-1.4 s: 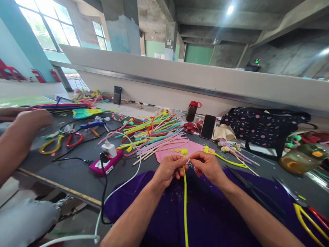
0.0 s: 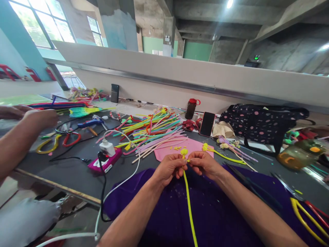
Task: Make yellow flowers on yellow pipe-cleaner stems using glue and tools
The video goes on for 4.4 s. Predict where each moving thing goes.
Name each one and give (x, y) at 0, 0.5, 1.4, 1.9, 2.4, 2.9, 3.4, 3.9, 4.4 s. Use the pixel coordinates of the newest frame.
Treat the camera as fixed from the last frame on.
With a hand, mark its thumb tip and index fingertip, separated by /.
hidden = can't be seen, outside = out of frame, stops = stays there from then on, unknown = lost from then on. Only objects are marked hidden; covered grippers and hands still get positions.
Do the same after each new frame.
yellow pipe-cleaner flower stem: (188, 192) (188, 194) (187, 194) (186, 196) (187, 192) (180, 192) (184, 186) (183, 185) (179, 192)
blue hot glue gun: hidden hidden hidden hidden hidden (191, 169) (208, 157) (205, 161) (207, 163)
left hand: (187, 161)/(186, 166) (189, 163)/(188, 166) (188, 161)/(186, 164) (187, 162)/(186, 165) (187, 159)/(186, 164) (185, 157)/(184, 163) (183, 156)/(181, 160) stops
right hand: (190, 161)/(190, 163) (192, 161)/(191, 164) (191, 160)/(190, 161) (191, 162)/(190, 164) (190, 159)/(190, 162) (193, 177)/(197, 170) (207, 164)/(201, 162) (209, 172)/(196, 168) (209, 173)/(196, 170)

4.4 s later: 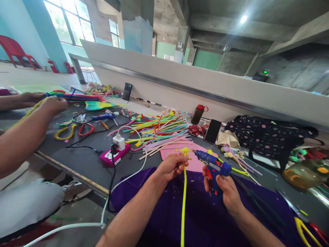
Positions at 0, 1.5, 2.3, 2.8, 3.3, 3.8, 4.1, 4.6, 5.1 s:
yellow pipe-cleaner flower stem: (185, 192) (186, 187) stops
blue hot glue gun: (215, 167) (208, 171) (206, 169) stops
right hand: (217, 177)/(203, 173) (207, 179)/(201, 181) (205, 181)/(201, 185) (203, 182)/(201, 189) stops

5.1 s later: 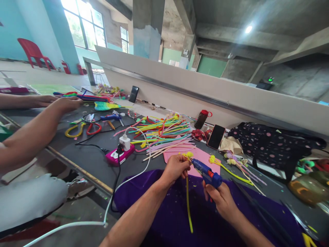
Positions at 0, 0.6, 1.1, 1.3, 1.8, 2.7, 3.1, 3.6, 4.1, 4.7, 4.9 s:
yellow pipe-cleaner flower stem: (187, 189) (184, 191) (186, 194) (188, 196) (179, 192) (175, 199) (175, 200) (174, 200) (174, 199) (170, 188) (170, 187)
blue hot glue gun: (208, 174) (200, 175) (201, 169) stops
left hand: (192, 162)/(190, 165) (192, 161)/(190, 167) (198, 168)/(195, 173) (200, 169)/(196, 174) (201, 172)/(197, 178) (198, 181)/(198, 185) (198, 180)/(198, 186) (198, 181)/(199, 185) (199, 181)/(200, 186) (200, 176)/(198, 180) (200, 176)/(199, 180)
right hand: (207, 186)/(205, 195) (203, 181)/(207, 178) (202, 173)/(200, 171) (204, 174)/(203, 174) (212, 167)/(210, 169) (206, 176)/(204, 177) (206, 177)/(204, 177) (206, 177)/(204, 178) (207, 177)/(204, 179) (212, 170)/(207, 165) (209, 176)/(204, 165)

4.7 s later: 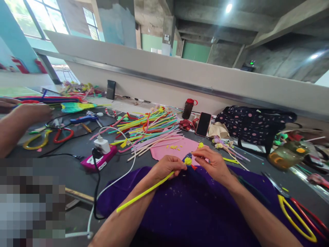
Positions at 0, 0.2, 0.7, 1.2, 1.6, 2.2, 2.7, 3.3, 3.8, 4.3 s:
yellow pipe-cleaner flower stem: (155, 186) (155, 185) (156, 187) (169, 179) (169, 176) (181, 176) (179, 177) (179, 177) (176, 180) (162, 176)
left hand: (186, 167)/(184, 172) (186, 167)/(185, 172) (188, 170)/(183, 175) (181, 154)/(182, 156) (174, 151)/(179, 148) (177, 154)/(177, 155) (176, 152)/(178, 155) (178, 153)/(179, 156) (173, 151)/(174, 152) (165, 147)/(167, 147)
right hand: (197, 159)/(192, 155) (194, 166)/(188, 156) (192, 173)/(186, 164) (195, 160)/(193, 154) (172, 158)/(171, 163) (176, 159)/(179, 164) (176, 161)/(178, 164) (176, 162)/(180, 165) (172, 168)/(175, 173) (192, 148)/(191, 153)

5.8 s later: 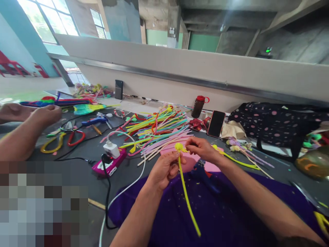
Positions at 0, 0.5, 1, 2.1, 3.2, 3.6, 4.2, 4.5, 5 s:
yellow pipe-cleaner flower stem: (184, 185) (192, 195) (192, 198) (195, 200) (189, 197) (186, 187) (187, 188) (184, 190) (184, 188)
blue hot glue gun: (202, 172) (202, 172) (202, 172) hidden (201, 171) (222, 166) (218, 178) (216, 179) (215, 177)
left hand: (180, 154)/(182, 158) (193, 164)/(194, 166) (195, 165)/(197, 170) (199, 167)/(197, 174) (187, 162)/(186, 167) (185, 157)/(185, 163) (188, 159)/(188, 165) (189, 160)/(187, 164) (186, 159)/(186, 165)
right hand: (187, 148)/(185, 149) (199, 168)/(198, 163) (199, 167)/(199, 163) (201, 168)/(201, 170) (208, 180)/(209, 175) (228, 180)/(210, 172) (221, 194)/(202, 184) (218, 195)/(203, 186) (215, 195)/(202, 188)

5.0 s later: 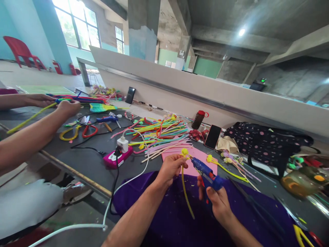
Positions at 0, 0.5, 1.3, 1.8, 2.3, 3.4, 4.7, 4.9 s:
yellow pipe-cleaner flower stem: (183, 182) (182, 187) (183, 186) (183, 186) (182, 186) (182, 186) (180, 189) (183, 194)
blue hot glue gun: (209, 175) (208, 174) (208, 174) (206, 175) (207, 175) (206, 175) (202, 172) (196, 178)
left hand: (187, 158)/(186, 164) (188, 158)/(187, 166) (188, 159)/(188, 168) (188, 159)/(188, 168) (188, 159)/(187, 167) (189, 159)/(187, 168) (187, 160)/(187, 168) (191, 165)/(191, 172)
right hand: (207, 187)/(197, 183) (206, 186)/(197, 183) (205, 186)/(199, 188) (204, 186)/(200, 198) (204, 187)/(200, 195) (204, 187)/(203, 199) (201, 181)/(205, 180) (200, 183)/(202, 177)

